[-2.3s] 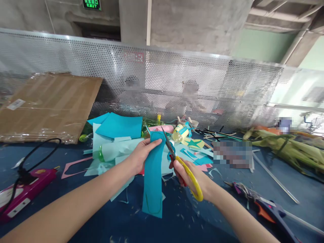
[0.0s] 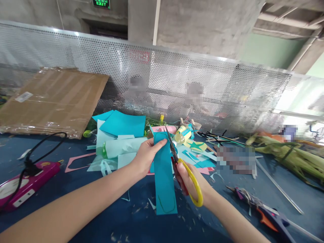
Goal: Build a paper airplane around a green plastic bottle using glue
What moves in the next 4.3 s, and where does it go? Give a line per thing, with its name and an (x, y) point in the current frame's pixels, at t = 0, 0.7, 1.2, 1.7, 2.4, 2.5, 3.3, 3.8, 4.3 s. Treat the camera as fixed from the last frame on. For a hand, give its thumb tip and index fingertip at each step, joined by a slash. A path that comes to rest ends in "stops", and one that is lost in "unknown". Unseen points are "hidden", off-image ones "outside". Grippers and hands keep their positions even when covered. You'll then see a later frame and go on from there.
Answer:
teal paper strip: (164, 173) (155, 171) (153, 167) (143, 166) (143, 165) (143, 165) (143, 166) (140, 164) (139, 163)
left hand: (169, 140)/(168, 143) (168, 138)/(167, 139) (166, 136)/(165, 140) (162, 137)/(161, 140) (164, 139)/(163, 141) (165, 139)/(163, 141) (165, 141)/(163, 144) (162, 139)/(161, 143) (161, 139)/(161, 143)

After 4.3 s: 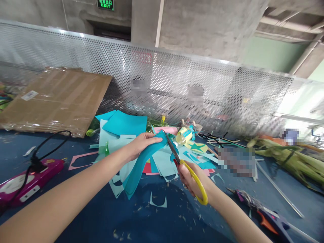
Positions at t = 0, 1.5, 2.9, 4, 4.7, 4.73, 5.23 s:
red and yellow scissors: (180, 162) (186, 158) (185, 164) (186, 162) (186, 162) (186, 162) (182, 162)
teal paper strip: (141, 162) (154, 149) (143, 138) (148, 142) (148, 141) (148, 141) (147, 127)
left hand: (163, 140)/(163, 143) (185, 156)/(175, 176) (171, 137)/(168, 139) (176, 142)/(172, 141) (173, 141)/(171, 142) (173, 141)/(170, 142) (166, 135)/(164, 137)
right hand: (176, 164)/(183, 176) (182, 156)/(184, 171) (187, 175)/(174, 174) (191, 169)/(176, 173) (191, 166)/(179, 175) (190, 165)/(179, 175) (183, 163)/(179, 175)

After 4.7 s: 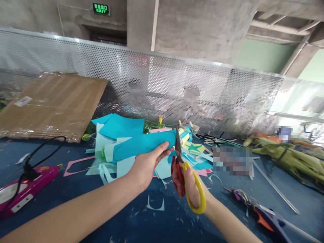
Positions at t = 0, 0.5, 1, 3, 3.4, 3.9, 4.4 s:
teal paper strip: (144, 144) (142, 130) (142, 129) (151, 130) (152, 130) (148, 125) (146, 119)
left hand: (168, 143)/(166, 144) (162, 138)/(160, 140) (160, 136)/(156, 140) (163, 135)/(161, 141) (164, 135)/(163, 139) (163, 134)/(163, 138) (160, 134)/(161, 137)
right hand: (186, 167)/(176, 177) (179, 165)/(177, 177) (177, 168)/(176, 178) (176, 171)/(173, 178) stops

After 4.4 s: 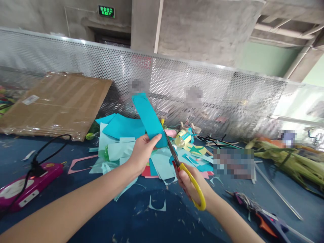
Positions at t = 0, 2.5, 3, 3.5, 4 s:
red and yellow scissors: (179, 165) (193, 155) (186, 157) (179, 163) (180, 163)
teal paper strip: (150, 119) (173, 189) (155, 169) (159, 162) (161, 163)
left hand: (164, 134)/(164, 138) (180, 167)/(178, 156) (171, 143)/(169, 143) (170, 140)/(168, 139) (170, 140)/(169, 139)
right hand: (178, 170)/(182, 179) (176, 160)/(177, 158) (190, 157)/(175, 166) (179, 169)/(170, 170) (178, 170)/(172, 173)

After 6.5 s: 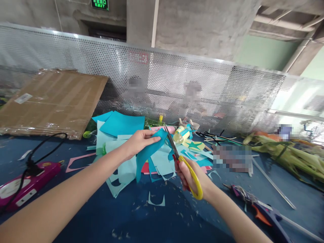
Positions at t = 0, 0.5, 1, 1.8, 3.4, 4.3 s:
teal paper strip: (147, 152) (148, 152) (149, 153) (150, 155) (148, 152) (141, 150)
left hand: (163, 138)/(164, 137) (164, 138)/(165, 136) (163, 136)/(165, 136) (164, 141)/(165, 142) (165, 143)/(163, 146) (157, 147)/(155, 149)

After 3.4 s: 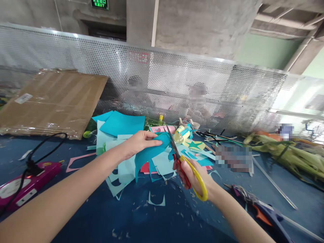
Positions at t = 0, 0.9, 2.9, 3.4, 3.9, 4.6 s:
teal paper strip: (148, 152) (141, 150) (137, 128) (140, 129) (139, 128) (141, 118)
left hand: (165, 143)/(163, 145) (157, 146)/(155, 148) (161, 131)/(160, 132) (166, 134)/(164, 136) (167, 135)/(164, 137) (162, 131)/(160, 136)
right hand: (178, 160)/(175, 171) (179, 164)/(179, 179) unknown

